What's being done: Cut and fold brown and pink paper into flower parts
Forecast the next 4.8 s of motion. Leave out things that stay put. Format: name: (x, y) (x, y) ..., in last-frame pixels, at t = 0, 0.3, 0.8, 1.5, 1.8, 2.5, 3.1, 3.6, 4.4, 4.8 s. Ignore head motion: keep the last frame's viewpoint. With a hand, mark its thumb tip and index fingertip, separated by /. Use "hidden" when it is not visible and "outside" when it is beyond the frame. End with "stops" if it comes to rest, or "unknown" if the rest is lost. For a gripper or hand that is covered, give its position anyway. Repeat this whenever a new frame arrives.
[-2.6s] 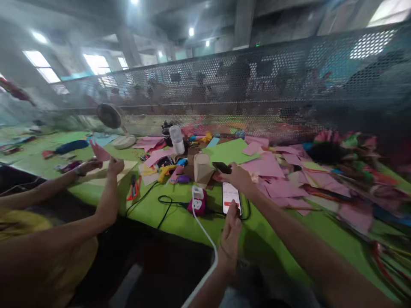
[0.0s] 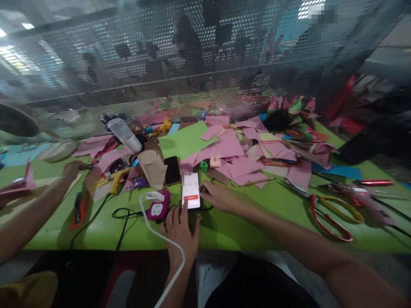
red-handled pliers: (323, 214) (323, 214) (317, 206) (341, 203) (344, 202) (351, 206) stops
yellow-handled pliers: (340, 208) (340, 208) (333, 198) (356, 201) (370, 198) (370, 203) stops
bunch of pink paper scraps: (244, 171) (244, 171) (244, 171) (244, 171) (244, 171) (247, 167) (245, 164) (267, 172) (264, 180) (257, 171)
left hand: (192, 217)/(186, 201) (197, 217)/(190, 197) (242, 206)/(240, 190) (249, 182)/(253, 176) (256, 185)/(257, 184) (242, 179)/(241, 170) (227, 174)/(232, 171) (251, 189)/(260, 188) (254, 194)/(261, 194) (243, 185)/(252, 184)
right hand: (200, 193)/(199, 192) (220, 201)/(215, 187) (334, 219)/(325, 201) (358, 213)/(356, 201) (337, 202)/(325, 191) (297, 177)/(291, 173) (276, 176)/(268, 176) (307, 160)/(302, 157) (260, 168)/(249, 162) (270, 161)/(262, 159)

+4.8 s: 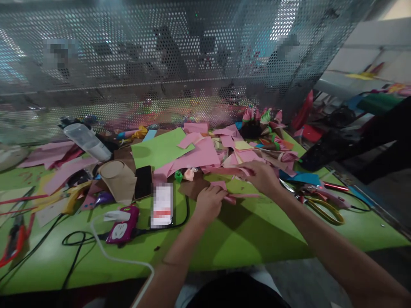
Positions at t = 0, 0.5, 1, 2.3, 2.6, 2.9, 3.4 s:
bunch of pink paper scraps: (231, 182) (231, 193) (253, 153) (248, 150) stops
brown paper square: (196, 186) (196, 186) hidden (196, 190) (204, 200) (232, 229) (225, 241)
left hand: (217, 197)/(227, 195) (212, 194)/(224, 192) (216, 186)/(217, 171) (245, 220)/(234, 220) (232, 207)/(229, 210) (220, 219)/(224, 215) (224, 262)/(219, 234)
right hand: (243, 172)/(236, 170) (236, 205)/(231, 191) (263, 149)/(255, 144) (210, 195)/(199, 194) (225, 213)/(216, 210) (245, 227)/(229, 219) (241, 214)/(234, 194)

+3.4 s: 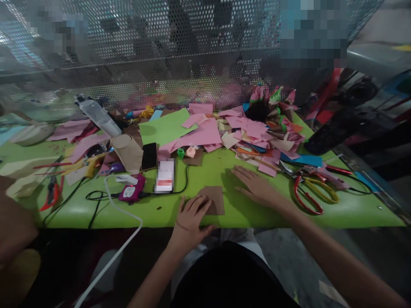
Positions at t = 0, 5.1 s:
brown paper square: (213, 200) (217, 192)
left hand: (214, 223)/(212, 202) (215, 191)/(216, 181)

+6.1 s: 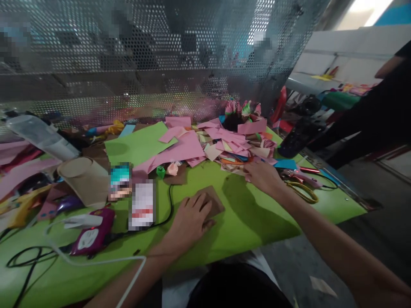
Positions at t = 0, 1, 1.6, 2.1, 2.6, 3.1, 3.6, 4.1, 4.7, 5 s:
brown paper square: (210, 203) (213, 207) stops
yellow pencil: (240, 167) (223, 179) (232, 185) (232, 184) (234, 185) (236, 187) (236, 191) (232, 184) (232, 185) (234, 187)
left hand: (213, 220)/(211, 204) (224, 238)/(221, 211) (217, 229)/(211, 214) (216, 228)/(211, 214) (216, 227)/(211, 213) (214, 223)/(211, 213) (203, 216)/(210, 211) (206, 220)/(211, 211) stops
right hand: (248, 173)/(246, 173) (223, 175)/(220, 181) (220, 188)/(223, 188) (221, 186)/(226, 187) (223, 188)/(228, 189) (228, 193)/(231, 194) (232, 203)/(234, 202) (220, 188)/(224, 187) (221, 190)/(225, 190) (227, 194)/(228, 195)

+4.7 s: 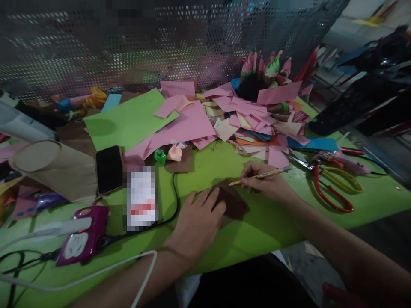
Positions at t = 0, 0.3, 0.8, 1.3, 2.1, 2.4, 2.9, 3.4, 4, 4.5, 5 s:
yellow pencil: (258, 176) (262, 179) (264, 187) (257, 177) (260, 183) (262, 187) (262, 187) (251, 178) (259, 184) (260, 191) (254, 180)
left hand: (219, 216)/(223, 204) (222, 214)/(223, 205) (218, 214)/(224, 203) (222, 215)/(223, 204) (222, 215)/(220, 203) (219, 215)/(219, 205) (219, 215)/(218, 206) (219, 214)/(218, 207) (218, 210)/(218, 204) (211, 217)/(217, 204) (207, 226)/(215, 209)
right hand: (240, 181)/(244, 181) (247, 186)/(248, 187) (254, 199)/(256, 201) (236, 180)/(242, 180) (243, 189)/(247, 191) (246, 196)/(252, 198) (247, 195)/(251, 197) (232, 180)/(236, 182) (241, 191)/(246, 195) (246, 202)/(253, 203) (233, 182)/(238, 183)

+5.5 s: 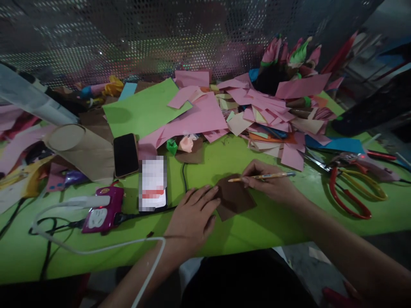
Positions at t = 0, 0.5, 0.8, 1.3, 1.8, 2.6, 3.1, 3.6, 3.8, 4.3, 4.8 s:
yellow pencil: (261, 177) (268, 185) (269, 188) (258, 176) (257, 176) (265, 191) (257, 177) (258, 181) (260, 186) (264, 195) (253, 179)
right hand: (240, 179)/(245, 181) (250, 193)/(255, 195) (252, 199)/(258, 200) (236, 177)/(241, 178) (237, 178)/(241, 178) (246, 201)/(255, 203) (234, 179)/(239, 180) (235, 184)/(241, 186) (240, 192)/(245, 194) (245, 205)/(251, 208) (231, 181)/(236, 182)

